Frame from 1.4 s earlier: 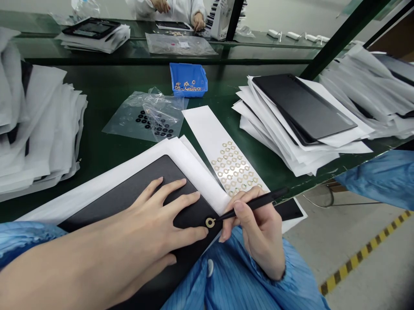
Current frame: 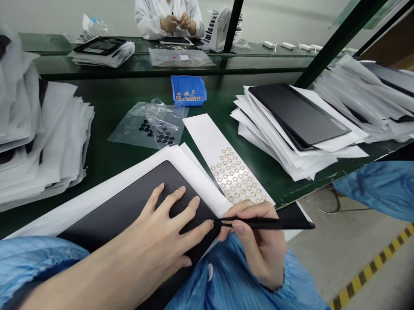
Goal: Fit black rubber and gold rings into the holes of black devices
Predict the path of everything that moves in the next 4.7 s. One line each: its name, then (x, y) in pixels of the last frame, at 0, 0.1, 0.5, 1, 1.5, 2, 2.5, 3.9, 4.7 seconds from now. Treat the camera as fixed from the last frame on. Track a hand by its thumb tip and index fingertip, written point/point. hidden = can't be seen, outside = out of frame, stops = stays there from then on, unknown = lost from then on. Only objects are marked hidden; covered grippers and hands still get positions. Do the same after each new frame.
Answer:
black tweezers: (265, 224) (265, 224) (272, 235) (212, 50) (186, 59) (156, 129) (154, 123) (156, 126) (153, 126)
clear plastic sheet of black rings: (150, 127) (150, 127) (150, 127) (150, 127) (150, 127) (150, 127) (142, 124) (139, 124) (136, 122)
gold ring sticker: (212, 224) (211, 224) (213, 249) hidden hidden hidden hidden hidden hidden
left hand: (196, 257)/(209, 225) (193, 258)/(207, 228) (190, 245)/(200, 213) (176, 207)/(186, 178) (177, 212)/(185, 179) (153, 147)/(144, 162) (151, 134)/(154, 139) stops
right hand: (237, 218)/(240, 218) (236, 217)/(240, 220) (253, 233)/(253, 232) (197, 40)/(200, 51) (173, 57)/(174, 70) (153, 139)/(162, 139) (153, 131)/(161, 134) (154, 134)/(159, 140) (153, 139)/(151, 138)

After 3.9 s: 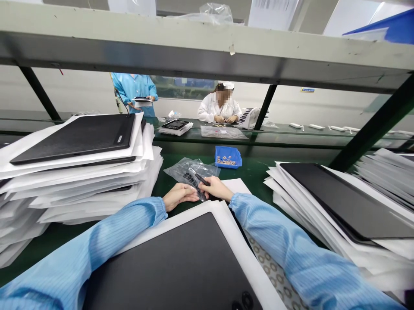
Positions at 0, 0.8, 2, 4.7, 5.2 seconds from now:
black tweezers: (202, 181) (201, 181) (261, 271) outside outside
left hand: (198, 187)/(198, 189) (198, 187)/(199, 191) (207, 284)/(202, 292) unknown
right hand: (199, 186)/(202, 192) (199, 190)/(198, 189) (248, 296)/(254, 303) (262, 295)/outside (259, 291)/outside

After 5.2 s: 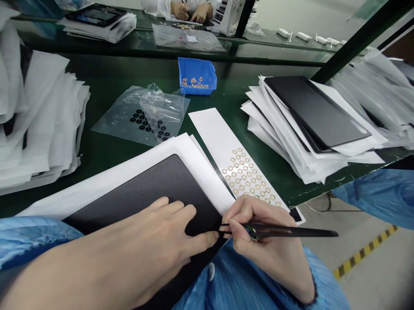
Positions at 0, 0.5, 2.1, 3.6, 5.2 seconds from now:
black tweezers: (278, 232) (277, 232) (295, 209) (201, 132) (229, 110)
black tablet shell on white foam sheet: (146, 215) (146, 215) (146, 215) (147, 224) hidden
right hand: (230, 220)/(242, 236) (232, 224)/(242, 238) (264, 215)/(254, 222) (195, 142)/(204, 151) (205, 103)/(216, 127)

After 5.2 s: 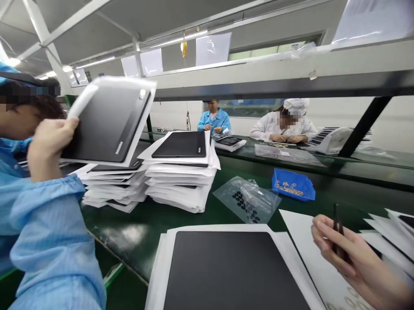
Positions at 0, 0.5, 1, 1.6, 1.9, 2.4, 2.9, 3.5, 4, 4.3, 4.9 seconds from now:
black tweezers: (338, 232) (366, 247) (384, 260) outside outside outside outside outside outside outside outside
black tablet shell on white foam sheet: (107, 123) (125, 158) hidden hidden hidden hidden hidden hidden hidden hidden hidden
right hand: (314, 220)/(322, 240) (335, 219)/(337, 244) (345, 241)/(364, 260) (378, 272)/(392, 296) (403, 278)/(401, 296) outside outside outside outside outside outside

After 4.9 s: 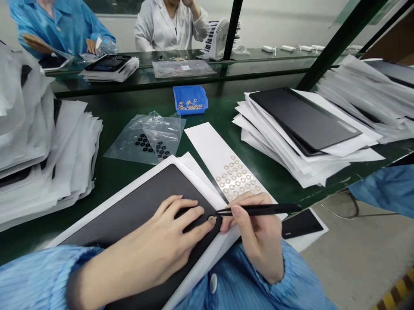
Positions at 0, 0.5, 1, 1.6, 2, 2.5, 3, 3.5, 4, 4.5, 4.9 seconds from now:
black tweezers: (259, 210) (259, 214) (268, 231) (188, 74) (154, 139) (155, 129) (172, 126) (154, 143) (155, 146) (159, 133) (163, 133)
clear plastic sheet of black rings: (148, 141) (148, 141) (148, 141) (148, 141) (148, 141) (139, 136) (140, 135) (140, 136) (139, 135) (137, 139) (140, 140)
gold ring sticker: (212, 220) (213, 220) (211, 247) hidden hidden hidden hidden hidden hidden hidden hidden
left hand: (188, 236)/(214, 227) (187, 232)/(214, 223) (197, 229)/(202, 203) (202, 237)/(203, 207) (197, 234)/(201, 208) (150, 146)/(157, 162) (150, 149)/(153, 154) (151, 150)/(154, 155) (151, 150)/(155, 154) (154, 153)/(156, 158) (151, 163)/(140, 174)
right hand: (235, 206)/(234, 212) (235, 212)/(235, 217) (241, 223)/(241, 232) (181, 74)/(180, 75) (150, 142)/(162, 141) (150, 140)/(155, 146) (166, 135)/(170, 136) (151, 153)/(152, 154) (156, 152)/(155, 157) (158, 146)/(160, 151) (163, 153)/(167, 157)

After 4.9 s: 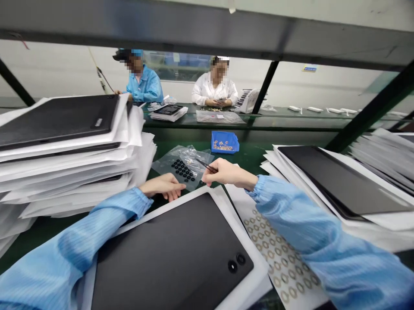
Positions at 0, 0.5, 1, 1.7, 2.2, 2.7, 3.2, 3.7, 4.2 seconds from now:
black tweezers: (207, 166) (248, 239) (246, 241) (293, 257) (288, 260) (288, 261) (283, 258) (281, 255) (281, 251)
left hand: (189, 187)/(179, 194) (223, 265)/(207, 270) (223, 263)/(207, 265) (210, 268)/(241, 264) (208, 271)/(239, 268) (210, 271)/(239, 271) (212, 270)/(236, 272) (213, 269)/(241, 272) (215, 270)/(241, 271)
right hand: (203, 181)/(206, 185) (247, 258)/(250, 264) (246, 257)/(258, 262) (266, 240)/(262, 259) (252, 247)/(258, 259) (252, 248)/(260, 262) (250, 248)/(261, 261) (250, 247)/(260, 260) (254, 243)/(257, 253)

